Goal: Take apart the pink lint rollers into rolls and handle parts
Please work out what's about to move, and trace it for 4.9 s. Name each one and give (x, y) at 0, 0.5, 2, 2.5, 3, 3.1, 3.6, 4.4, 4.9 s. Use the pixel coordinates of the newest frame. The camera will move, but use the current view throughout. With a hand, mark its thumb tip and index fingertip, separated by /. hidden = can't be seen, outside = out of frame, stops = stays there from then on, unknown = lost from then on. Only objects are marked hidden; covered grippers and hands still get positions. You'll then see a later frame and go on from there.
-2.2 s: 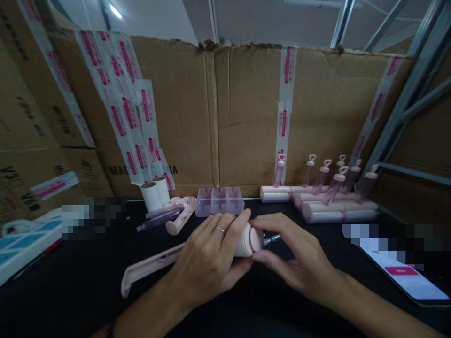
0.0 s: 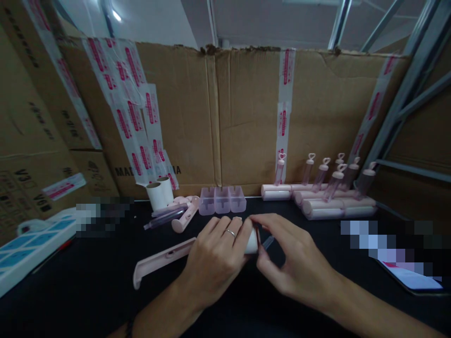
white lint roll: (241, 240) (242, 242) (240, 235) (238, 241) (234, 243) (233, 240) (216, 222) (209, 221) (241, 228)
pink roller frame with heart-tipped handle: (243, 235) (244, 234) (247, 234) (250, 236) (251, 235) (251, 234) (247, 230) (227, 244) (239, 253)
round pink end cap: (256, 239) (257, 241) (250, 237) (247, 245) (243, 247) (239, 241) (218, 211) (210, 192) (255, 218)
left hand: (249, 242)/(251, 224) (248, 242)/(251, 223) (255, 245)/(256, 219) (256, 249)/(253, 232) (249, 245)/(248, 238) (251, 244)/(249, 229) (239, 227)/(221, 208) (219, 200)/(218, 208) (261, 239)/(254, 224)
right hand: (263, 249)/(249, 222) (263, 251)/(246, 222) (258, 248)/(250, 227) (258, 250)/(250, 231) (260, 249)/(253, 230) (258, 247)/(253, 228) (262, 235)/(255, 217) (241, 283)/(240, 282) (269, 226)/(258, 216)

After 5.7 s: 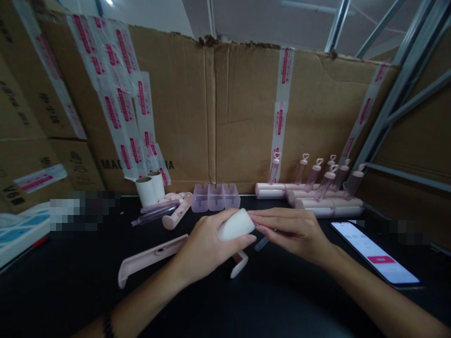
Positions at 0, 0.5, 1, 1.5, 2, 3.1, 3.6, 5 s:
white lint roll: (235, 226) (237, 234) (236, 231) (221, 221) (224, 224) (224, 218) stops
clear-handled screwdriver: (263, 242) (263, 242) (263, 242) (264, 242) (284, 201) (288, 209) (286, 217) (283, 224)
round pink end cap: (249, 219) (252, 227) (250, 225) (230, 197) (234, 202) stops
left hand: (255, 238)/(250, 219) (255, 249)/(251, 232) (253, 245)/(248, 234) (236, 207)/(233, 207) (242, 214)/(233, 205) (243, 218)/(232, 203) (242, 220)/(232, 202) (241, 219)/(235, 199)
right hand: (262, 230)/(248, 220) (264, 240)/(249, 209) (263, 242)/(247, 208) (265, 250)/(260, 244) (287, 202)/(287, 182) (292, 212)/(306, 206) (284, 224)/(299, 217) (283, 230)/(291, 228)

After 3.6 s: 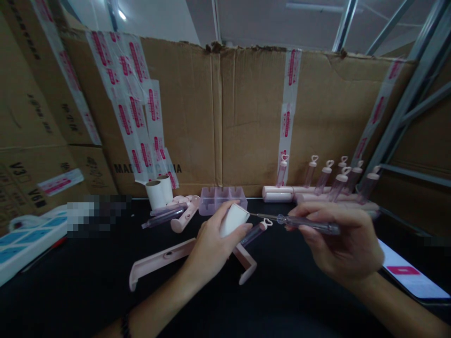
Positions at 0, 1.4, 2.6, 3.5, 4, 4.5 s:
white lint roll: (233, 223) (232, 219) (235, 224) (208, 205) (207, 198) (200, 204)
clear-handled screwdriver: (297, 223) (296, 229) (282, 234) (301, 206) (304, 203) (275, 239)
round pink end cap: (242, 208) (242, 207) (251, 211) (255, 214) stops
round pink end cap: hidden hidden hidden (224, 235) (225, 266) (225, 266)
left hand: (250, 224)/(240, 205) (249, 223)/(243, 202) (250, 230)/(249, 215) (204, 194)/(211, 194) (208, 191)/(203, 190) (200, 191)/(204, 193)
right hand: (296, 230)/(312, 223) (295, 236)/(304, 235) (275, 241)/(277, 236) (296, 212)/(303, 205) (300, 198)/(298, 201) (279, 249)/(277, 243)

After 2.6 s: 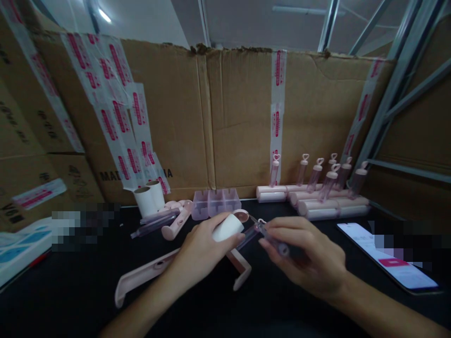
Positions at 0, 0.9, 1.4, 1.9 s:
white lint roll: (227, 229) (199, 211) (198, 204) (190, 210)
clear-handled screwdriver: (271, 238) (289, 209) (295, 204) (269, 241)
round pink end cap: hidden (218, 240) (219, 273) (219, 273)
left hand: (242, 234)/(241, 218) (194, 199)/(202, 199) (198, 196)/(193, 195) (190, 197)/(195, 198)
right hand: (267, 245)/(267, 240) (286, 214)/(293, 207) (291, 199)/(289, 202) (275, 251)/(272, 244)

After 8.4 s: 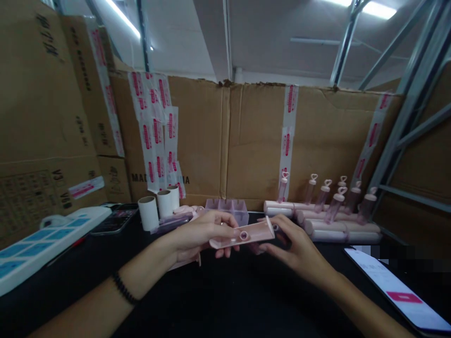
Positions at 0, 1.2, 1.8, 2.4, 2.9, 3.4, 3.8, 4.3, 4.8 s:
pink roller frame with heart-tipped handle: (243, 235) hidden (243, 278) (232, 266) (246, 261) (245, 271) (248, 276) (249, 283) (250, 284)
clear-handled screwdriver: (278, 240) (314, 214) (317, 241) (320, 280) (330, 257) (319, 269) (313, 269) (313, 268) (314, 257)
right hand: (261, 249)/(258, 232) (305, 213)/(288, 209) unknown

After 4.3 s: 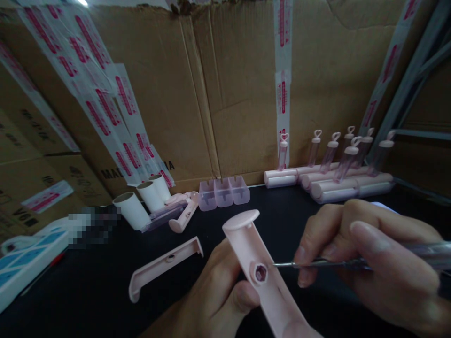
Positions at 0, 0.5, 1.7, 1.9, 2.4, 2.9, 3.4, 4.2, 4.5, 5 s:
clear-handled screwdriver: (363, 263) (356, 242) (359, 238) (362, 240) (362, 244) (355, 238) (359, 247) (346, 237) (354, 248) (341, 237)
left hand: (256, 297)/(265, 285) (256, 295)/(267, 285) (253, 280)/(266, 271) (251, 280)/(263, 270) (257, 283)/(267, 275) (254, 287)/(266, 281) (257, 294)/(256, 284) (261, 294)/(258, 282) (273, 293)/(260, 285) (267, 300)/(257, 293)
right hand: (347, 236)/(337, 279) (325, 218)/(328, 259) (329, 210)/(328, 250) (331, 215)/(328, 255) (331, 222)/(332, 264) (323, 216)/(334, 260) (327, 223)/(331, 265) (316, 214)/(323, 254) (321, 225)/(330, 266) (312, 215)/(323, 253)

